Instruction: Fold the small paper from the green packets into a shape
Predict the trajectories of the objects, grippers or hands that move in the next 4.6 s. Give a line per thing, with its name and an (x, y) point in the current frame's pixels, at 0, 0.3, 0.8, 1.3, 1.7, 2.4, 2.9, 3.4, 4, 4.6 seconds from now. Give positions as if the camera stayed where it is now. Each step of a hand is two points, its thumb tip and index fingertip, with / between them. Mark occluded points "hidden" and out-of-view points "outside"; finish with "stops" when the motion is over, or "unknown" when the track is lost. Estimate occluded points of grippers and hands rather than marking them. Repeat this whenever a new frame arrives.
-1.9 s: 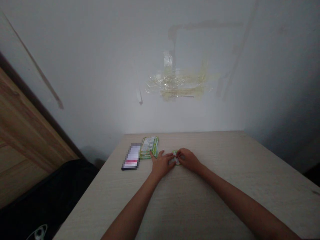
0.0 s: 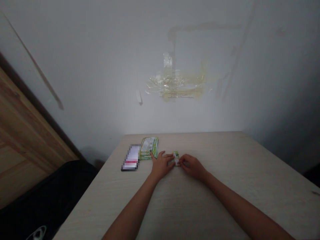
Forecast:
right hand: (182, 164)/(181, 164) (183, 166)/(180, 165) (181, 164)/(179, 163) (180, 159)/(178, 158) (179, 155)/(177, 154) (179, 152)/(178, 152) (179, 155)/(178, 155) (180, 164)/(179, 165) (182, 164)/(180, 164) (180, 163)/(177, 161)

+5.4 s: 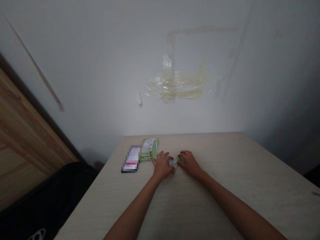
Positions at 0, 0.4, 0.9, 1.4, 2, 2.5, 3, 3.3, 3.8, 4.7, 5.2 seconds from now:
left hand: (173, 168)/(173, 160) (173, 163)/(171, 157) (171, 159)/(171, 159) (170, 159)/(171, 158) (171, 162)/(172, 157) (172, 162)/(173, 158) (174, 164)/(174, 159) stops

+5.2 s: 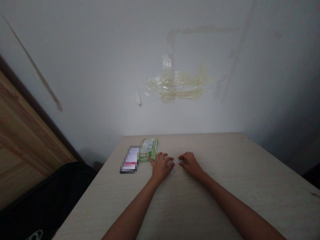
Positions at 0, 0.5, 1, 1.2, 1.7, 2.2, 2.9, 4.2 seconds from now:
small green and white paper: (175, 165) (175, 165) (176, 165) (176, 164) (175, 161) (174, 161) (171, 159) (171, 158)
right hand: (180, 163)/(179, 159) (180, 163)/(179, 160) (180, 163)/(179, 158) (180, 162)/(179, 159) (181, 163)/(178, 160) (180, 164)/(178, 162) (178, 165)/(175, 165) (178, 165)/(174, 164)

